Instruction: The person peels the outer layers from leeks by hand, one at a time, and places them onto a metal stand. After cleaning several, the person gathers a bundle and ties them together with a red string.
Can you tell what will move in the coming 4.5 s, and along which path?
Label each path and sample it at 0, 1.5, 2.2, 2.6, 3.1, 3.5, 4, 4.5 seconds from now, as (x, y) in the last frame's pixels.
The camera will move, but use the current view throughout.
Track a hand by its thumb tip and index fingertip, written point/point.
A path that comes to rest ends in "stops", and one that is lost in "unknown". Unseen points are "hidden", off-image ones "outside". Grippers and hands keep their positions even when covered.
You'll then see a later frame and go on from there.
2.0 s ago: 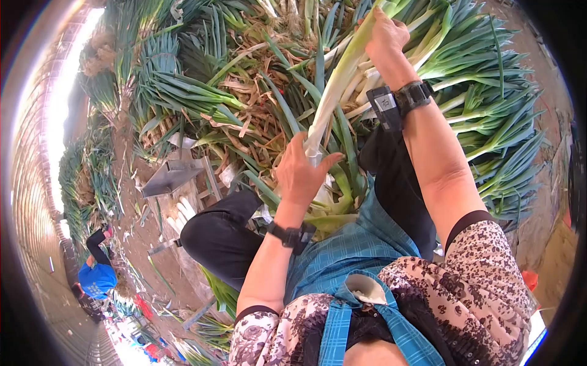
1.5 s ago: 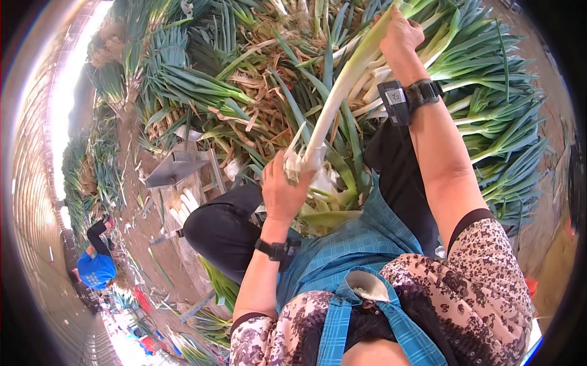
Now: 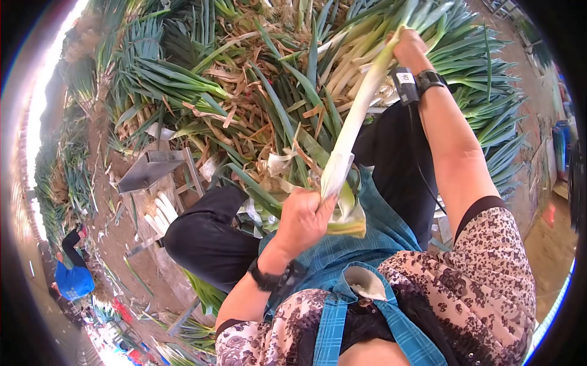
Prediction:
leek with long white stalk: (364, 96) (340, 91) (390, 42) (393, 70) (428, 64) (427, 89) hidden hidden
bunch of loose leek leaves and peels: (303, 156) (303, 156) (303, 156) (303, 156) (303, 156) (303, 156) (293, 149) (287, 144)
left hand: (336, 198)/(319, 211) (279, 283)/(284, 298) (336, 155)/(339, 149) (333, 154)/(336, 162) (280, 168)/(270, 179) (259, 171)/(236, 197) (272, 188)/(264, 212) (274, 190)/(284, 193)
right hand: (406, 28)/(401, 31) (388, 15)/(382, 19) outside (437, 7)/(422, 17) (489, 33)/(484, 41) (347, 64)/(362, 70) (307, 146)/(323, 145) (293, 141)/(300, 155)

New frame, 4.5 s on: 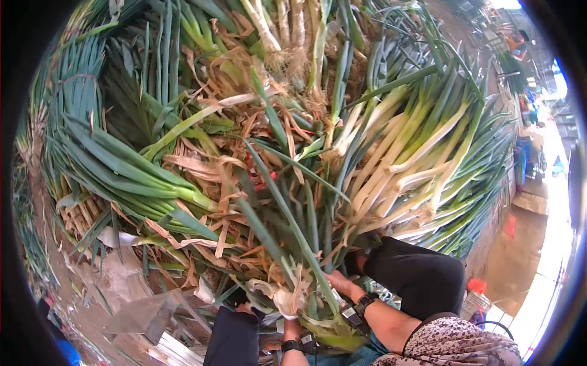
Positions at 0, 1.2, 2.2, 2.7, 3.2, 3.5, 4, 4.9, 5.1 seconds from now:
red string: (264, 180) (264, 180) (264, 180) (278, 229) (319, 256) (437, 268) (342, 310) hidden hidden
left hand: (287, 306)/(294, 302) (462, 51)/(483, 69) (295, 336)/(305, 328) (375, 364)/(366, 354) (382, 339)/(370, 334) (372, 362)/(362, 351) outside unknown
right hand: (317, 272)/(316, 274) (536, 147)/(533, 143) (307, 295)/(307, 284) (298, 240)/(291, 224) (394, 312)/(373, 296) (442, 353)/(433, 354) (394, 346)/(389, 345) (359, 320)/(364, 308) (320, 316)/(321, 303)

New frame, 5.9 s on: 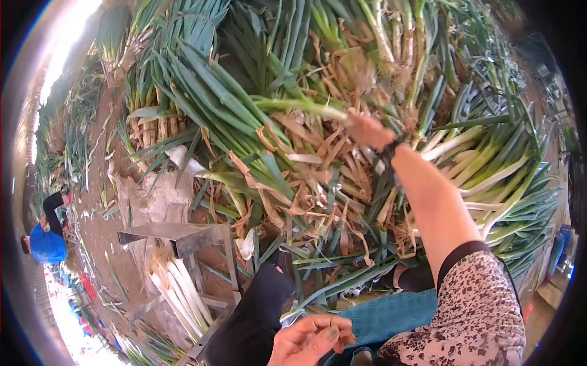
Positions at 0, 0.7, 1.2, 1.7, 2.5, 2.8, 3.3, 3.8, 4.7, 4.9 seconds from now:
slender leek: (298, 105) (359, 271) (418, 307) (478, 261) (474, 302) (454, 316) (454, 306) (459, 249) (463, 279) (457, 274)
left hand: (330, 328)/(344, 320) (356, 247)/(369, 246) (452, 332)/(446, 314) (480, 320)/(475, 306) (472, 342)/(472, 334) (440, 347)/(443, 342) (453, 354)/(455, 356) (382, 350)/(375, 348) (472, 305)/(474, 296) (454, 304)/(458, 292)
right hand: (357, 132)/(357, 125) (383, 363)/(388, 348) outside/(432, 351) (502, 316)/(499, 295) (498, 327)/(501, 301) (481, 350)/(477, 335) (474, 322)/(474, 301) (486, 271)/(494, 251) (491, 303)/(498, 281) (492, 296)/(500, 271)

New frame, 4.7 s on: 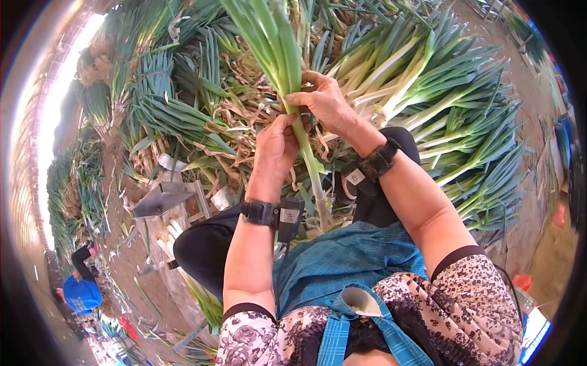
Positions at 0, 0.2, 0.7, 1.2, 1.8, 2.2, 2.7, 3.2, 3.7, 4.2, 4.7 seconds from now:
slender leek: (293, 112) (297, 115) (304, 117) (310, 109) (311, 107) (312, 107) (305, 107) (308, 114) (322, 114) (336, 103) (375, 102)
left hand: (290, 114)/(297, 112) (298, 131)/(305, 125) (298, 130)/(299, 133) (285, 124)/(289, 124) (307, 126)/(303, 123) (288, 134)/(290, 134) (292, 195)/(286, 197) (307, 156)/(295, 140) (312, 168)/(306, 169) (314, 167)/(310, 153) (312, 214)/(309, 212)
right hand: (289, 98)/(287, 85) (290, 96)/(289, 82) (296, 92)/(297, 79) (304, 80)/(302, 73) (308, 74)/(305, 67) (310, 71)/(311, 65) (304, 83)/(307, 59) (296, 85)/(348, 44) (315, 78)/(362, 37) (337, 59)/(384, 28) (384, 46)/(406, 49)

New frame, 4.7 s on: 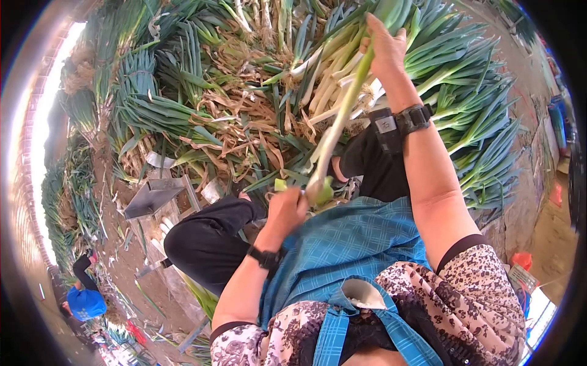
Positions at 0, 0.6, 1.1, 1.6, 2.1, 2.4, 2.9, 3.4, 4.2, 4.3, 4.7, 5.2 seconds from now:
slender leek: (360, 78) (364, 85) (368, 95) (356, 91) (374, 82) (365, 84) (359, 90) (356, 89) (429, 57) (412, 57) hidden hidden
thick leek with dry skin: (202, 120) (202, 120) (202, 120) (202, 120) (202, 120) (202, 120) (202, 120) (202, 120) (202, 120) (202, 120) (202, 120) (211, 129)
left hand: (302, 199)/(299, 197) (313, 171)/(310, 174) (315, 186)/(312, 173) (302, 203)/(315, 226) (276, 202)/(268, 197) (329, 168)/(324, 163) (324, 168)/(321, 170) (308, 163)/(311, 165) (264, 191)/(242, 177) (258, 183)/(239, 171) (254, 187)/(247, 165) (235, 152)/(218, 138)
right hand: (366, 20)/(390, 23) (378, 19)/(371, 29) (393, 26)/(389, 32) (382, 31)/(379, 32) (390, 31)/(400, 31) (380, 24)/(389, 19) (369, 26)/(384, 17) (370, 32)/(392, 25) (437, 14)/(443, 16) outside/(396, 0) (255, 141)/(260, 133) (255, 155)/(259, 149)

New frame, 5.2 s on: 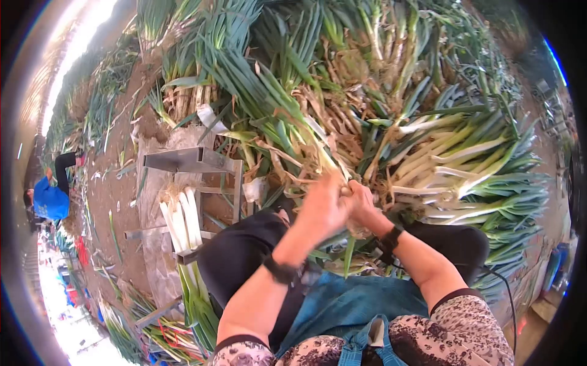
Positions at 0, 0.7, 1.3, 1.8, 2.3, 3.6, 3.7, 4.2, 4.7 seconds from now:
thick leek with dry skin: (307, 137) (339, 189) (349, 192) (357, 172) (340, 179) (399, 131) (401, 134) (356, 143) (318, 143)
left hand: (350, 200)/(337, 171) (332, 187)/(351, 185) (357, 186)/(351, 186) (339, 143)/(338, 141) (318, 144)/(314, 139) (453, 158)/(452, 158) (459, 186)/(453, 173) (418, 126)/(411, 115) (385, 125)/(381, 118)
right hand: (344, 198)/(349, 194) (359, 181)/(354, 188) (371, 185)/(381, 183) (370, 143)/(360, 151) (355, 179)/(352, 168) (477, 127)/(469, 111) (472, 129)/(464, 118) (410, 183)/(409, 171) (394, 243)/(396, 230)

